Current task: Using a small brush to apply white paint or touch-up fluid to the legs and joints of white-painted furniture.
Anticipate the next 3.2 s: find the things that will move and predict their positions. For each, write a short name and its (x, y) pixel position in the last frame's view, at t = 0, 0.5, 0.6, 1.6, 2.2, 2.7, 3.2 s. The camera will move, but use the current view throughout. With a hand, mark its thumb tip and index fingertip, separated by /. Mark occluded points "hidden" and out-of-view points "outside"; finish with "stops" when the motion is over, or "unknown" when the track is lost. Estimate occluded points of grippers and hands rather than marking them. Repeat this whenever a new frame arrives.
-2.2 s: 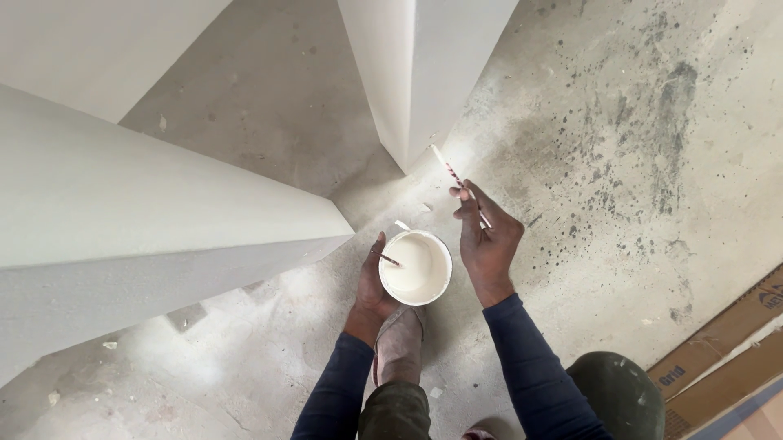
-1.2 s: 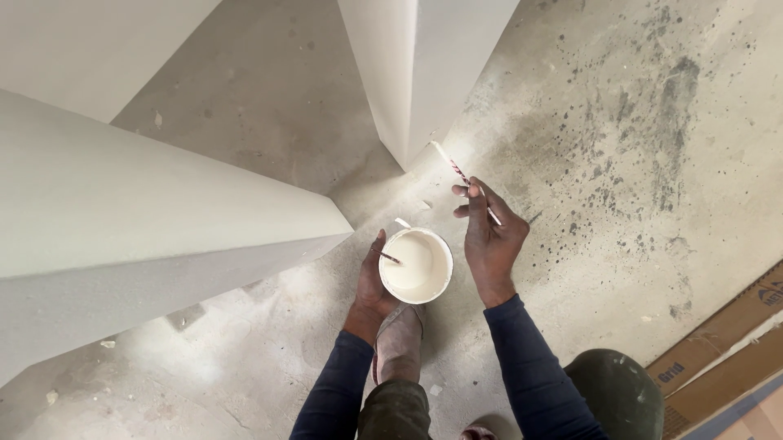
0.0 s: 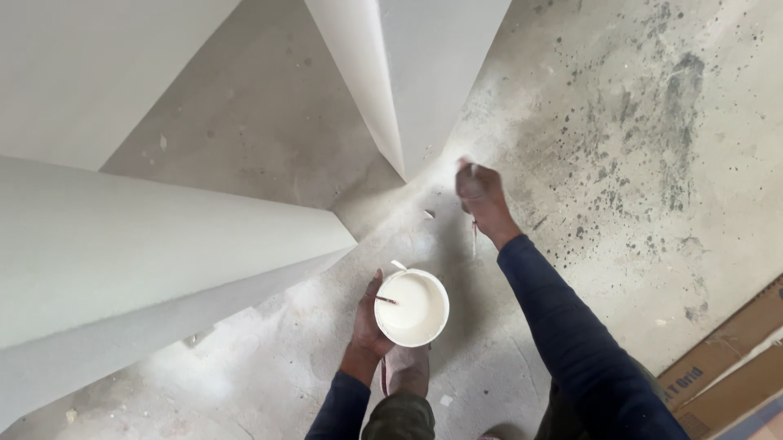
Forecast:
thin paintbrush: (473, 213) (429, 211) (432, 209) (456, 202) (451, 200) (459, 202) (460, 200)
right hand: (478, 154)/(473, 185) (422, 166)/(425, 172) (422, 173)/(424, 174) (434, 147)/(455, 173) (420, 160)/(445, 172) (428, 147)/(449, 167) (429, 151)/(443, 167)

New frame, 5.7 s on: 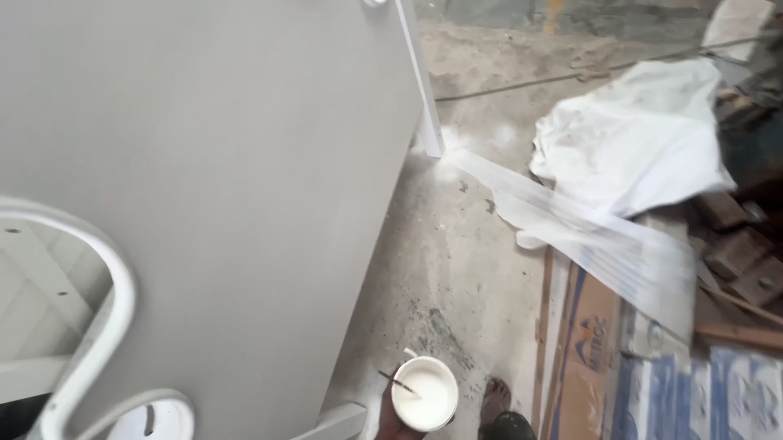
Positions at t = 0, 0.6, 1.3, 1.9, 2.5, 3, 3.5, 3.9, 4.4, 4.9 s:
white paint cup with a stick in it: (425, 394) (460, 223) (475, 94) (482, 39) (481, 27) (495, 51) (474, 125) (463, 154) (462, 161) (459, 154)
thin paintbrush: hidden hidden (586, 55) outside outside (516, 2) (487, 95) (476, 136) stops
left hand: (405, 414)/(431, 412) (435, 218)/(461, 213) (455, 87)/(480, 79) (452, 36)/(470, 32) (450, 29)/(465, 27) (466, 57)/(480, 53) (450, 128)/(460, 127) (444, 157)/(452, 151) (447, 167)/(450, 160) (444, 160)/(448, 153)
right hand: (567, 393)/(564, 402) (515, 148)/(511, 158) (607, 35)/(597, 42) outside outside outside/(524, 3) (490, 90)/(489, 96) (477, 132)/(478, 136) stops

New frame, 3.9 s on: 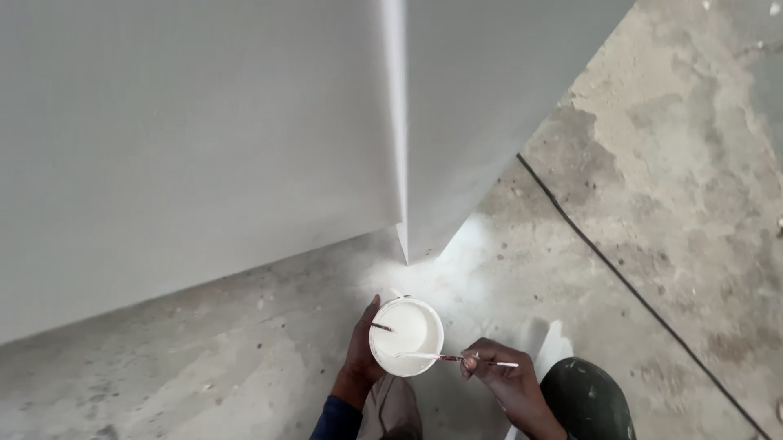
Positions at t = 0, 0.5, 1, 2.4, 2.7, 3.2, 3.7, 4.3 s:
white paint cup with a stick in it: (406, 336) (405, 326) (420, 309) (430, 305) (428, 304) (424, 305) (428, 298) (431, 300)
thin paintbrush: (458, 358) (463, 347) (474, 327) (474, 336) (469, 341) (471, 322) (478, 311) (478, 285)
left hand: (376, 297)/(409, 298) (371, 304)/(398, 297) (386, 287)/(412, 280) (392, 284)/(417, 277) (390, 283)/(415, 276) (388, 283)/(411, 277) (394, 276)/(418, 270) (399, 279)/(421, 273)
right hand: (467, 357)/(461, 362) (466, 353)/(463, 346) (479, 327)/(482, 331) (473, 334)/(478, 324) (469, 340)/(474, 330) (480, 328)/(477, 325) (491, 312)/(488, 316) (487, 287)/(487, 292)

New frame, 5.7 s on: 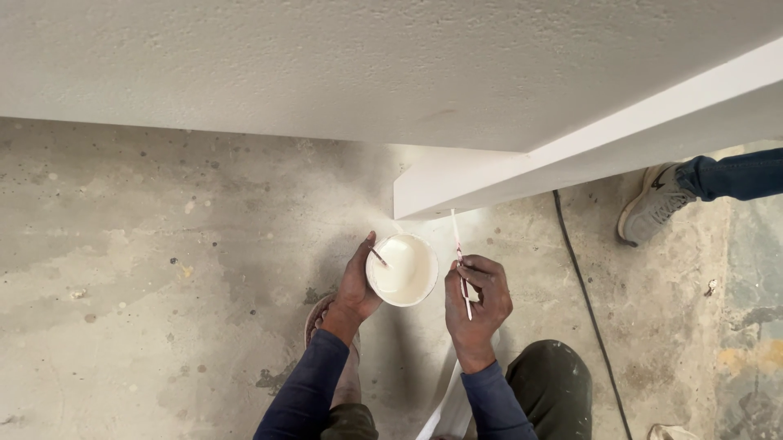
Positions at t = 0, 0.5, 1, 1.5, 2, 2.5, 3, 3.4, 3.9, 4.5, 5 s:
white paint cup with a stick in it: (401, 270) (396, 271) (397, 273) (399, 276) (394, 284) (393, 286) (391, 285) (390, 284) (390, 285) (390, 288) (384, 288)
thin paintbrush: (461, 264) (460, 263) (463, 263) (469, 262) (473, 262) (478, 262) (477, 260) (480, 259) (476, 259) (481, 261) (512, 240)
left hand: (369, 238)/(393, 238) (363, 239)/(388, 239) (364, 241)/(390, 240) (364, 244)/(387, 242) (359, 251)/(384, 250) (358, 253)/(383, 253) (356, 255)/(382, 255) (355, 254)/(380, 251) (355, 256)/(381, 256) (356, 255)/(382, 255) (347, 257)/(374, 255)
right hand: (453, 266)/(461, 270) (456, 267)/(460, 263) (457, 259)/(467, 264) (464, 259)/(474, 271) (471, 257)/(480, 270) (475, 258)/(484, 270) (472, 254)/(482, 270) (479, 253)/(487, 267) (469, 257)/(482, 268) (475, 260)/(489, 265) (506, 227)/(494, 231)

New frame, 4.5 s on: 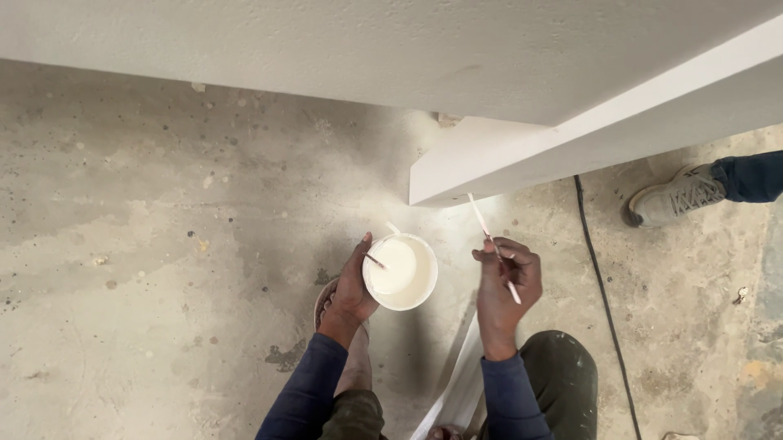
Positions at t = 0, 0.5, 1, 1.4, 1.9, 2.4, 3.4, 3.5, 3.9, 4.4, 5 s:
white paint cup with a stick in it: (400, 271) (393, 271) (386, 271) (394, 271) (387, 276) (386, 277) (378, 283) stops
thin paintbrush: (494, 247) (528, 228) (499, 192) (523, 219) (550, 250) (598, 302) (524, 192) (522, 195) (524, 192) (526, 197) (506, 207)
left hand: (367, 236)/(393, 238) (358, 238)/(385, 237) (351, 240)/(378, 239) (359, 237)/(388, 239) (352, 244)/(378, 243) (352, 245)/(378, 242) (343, 252)/(367, 250) stops
right hand: (488, 246)/(502, 251) (523, 214)/(510, 218) (467, 194)/(486, 172) (474, 201)/(500, 174) (531, 296)/(543, 258) (594, 333)/(598, 309) (476, 189)/(497, 182) (475, 198)/(491, 184) (471, 195)/(498, 181) (473, 194)/(499, 193) (469, 190)/(497, 198)

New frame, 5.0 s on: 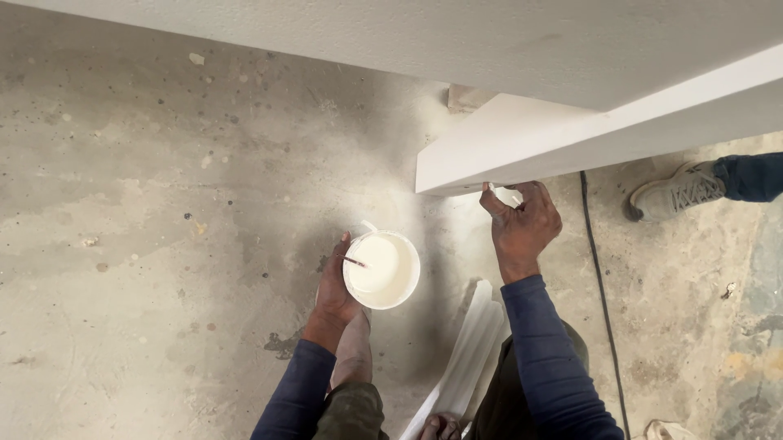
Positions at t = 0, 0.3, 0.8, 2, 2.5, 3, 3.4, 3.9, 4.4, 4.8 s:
white paint cup with a stick in it: (382, 270) (383, 268) (386, 273) (386, 272) (389, 278) (383, 287) (385, 295) (398, 288) (407, 288) (411, 291)
thin paintbrush: (517, 200) (526, 196) (533, 194) (527, 188) (530, 180) (591, 285) (574, 350) (580, 305) (472, 312) (463, 315)
left hand: (344, 237)/(368, 235) (346, 237)/(370, 235) (351, 240)/(376, 238) (352, 240)/(377, 238) (356, 245)/(381, 244) (353, 253)/(382, 253) (363, 255)/(391, 258) (373, 249)/(400, 250) (379, 248)/(408, 251) (385, 250)/(410, 254)
right hand: (480, 182)/(508, 191) (488, 182)/(511, 188) (490, 184)/(510, 185) (477, 191)/(505, 183) (476, 180)/(504, 165) (568, 323)/(575, 293) (578, 404)/(556, 356) (619, 270)/(551, 267) (456, 307)/(460, 289) (452, 316)/(454, 306)

